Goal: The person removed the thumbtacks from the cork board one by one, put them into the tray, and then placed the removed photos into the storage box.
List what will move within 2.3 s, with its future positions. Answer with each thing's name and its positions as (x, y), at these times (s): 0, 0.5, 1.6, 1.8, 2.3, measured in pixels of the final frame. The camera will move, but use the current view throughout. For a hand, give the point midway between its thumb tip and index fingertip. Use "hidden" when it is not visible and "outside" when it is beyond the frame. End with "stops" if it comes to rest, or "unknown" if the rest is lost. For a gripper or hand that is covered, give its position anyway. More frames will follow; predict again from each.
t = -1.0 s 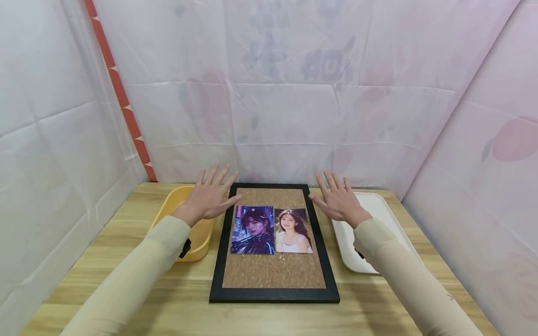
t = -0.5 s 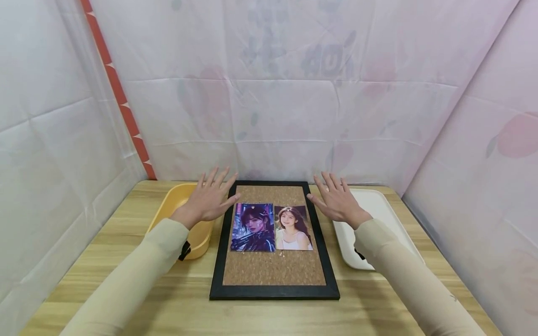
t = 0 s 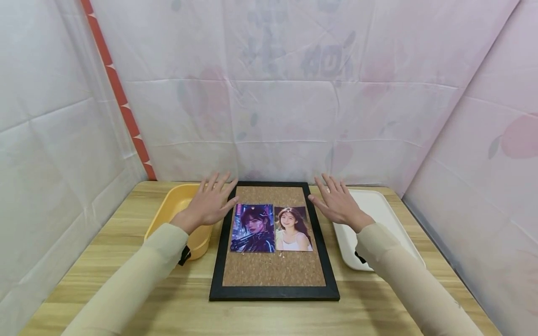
left hand: (241, 189) (241, 193) (248, 201) (250, 204) (255, 210)
right hand: (320, 188) (319, 190) (316, 196) stops

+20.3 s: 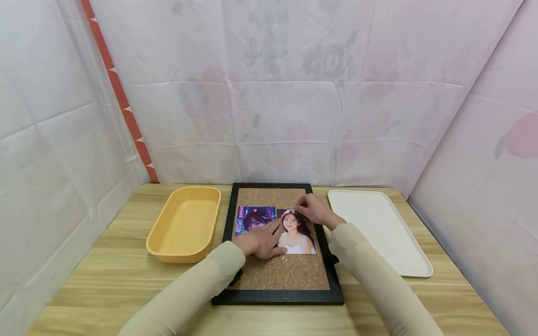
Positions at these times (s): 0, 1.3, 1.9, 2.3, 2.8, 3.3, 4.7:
small metal thumbtack: (295, 208) (300, 209) (302, 209) (304, 209) (304, 209) (305, 209) (312, 211)
right hand: (302, 210) (306, 211) (309, 211) (311, 211) (312, 211) (313, 212) (318, 213)

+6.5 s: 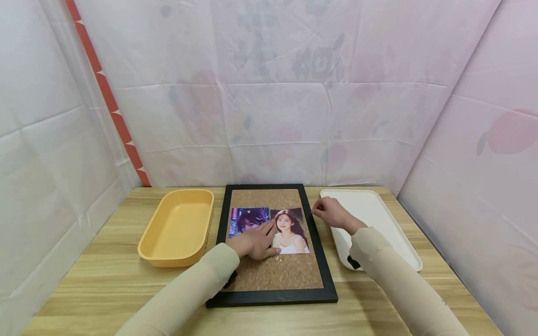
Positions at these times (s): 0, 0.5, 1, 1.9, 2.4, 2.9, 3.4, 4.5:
small metal thumbtack: (312, 211) (314, 211) (315, 211) (317, 212) (318, 212) (320, 212) (321, 211) (325, 210)
right hand: (319, 213) (321, 213) (322, 213) (324, 215) (326, 214) (327, 214) (329, 214) (332, 212)

